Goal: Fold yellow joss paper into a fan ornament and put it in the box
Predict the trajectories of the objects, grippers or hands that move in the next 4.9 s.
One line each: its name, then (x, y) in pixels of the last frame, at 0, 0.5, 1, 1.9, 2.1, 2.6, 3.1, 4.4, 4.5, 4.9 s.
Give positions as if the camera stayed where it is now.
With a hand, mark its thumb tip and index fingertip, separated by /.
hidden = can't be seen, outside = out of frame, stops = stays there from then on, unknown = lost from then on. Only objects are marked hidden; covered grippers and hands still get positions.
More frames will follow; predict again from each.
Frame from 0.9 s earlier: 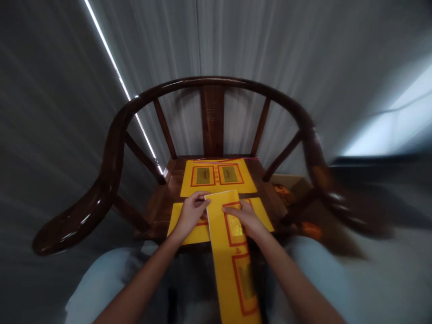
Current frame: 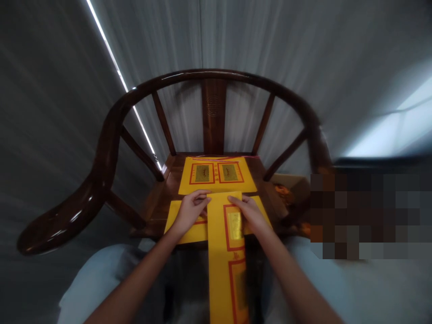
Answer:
left hand: (212, 198)/(211, 193) (212, 196)/(210, 194) (211, 195)/(209, 190) (211, 200)/(208, 195) (210, 201)/(206, 196) (214, 197)/(211, 193) (216, 201)/(212, 200) (221, 213)/(216, 211) (223, 216)/(219, 213) (221, 215)/(214, 211)
right hand: (228, 198)/(227, 197) (231, 194)/(229, 196) (237, 190)/(233, 194) (237, 191)/(234, 195) (234, 193)/(232, 196) (237, 196)/(234, 200) (238, 193)/(235, 196) (237, 207)/(235, 210) (240, 209)/(238, 210) (239, 211)/(236, 212)

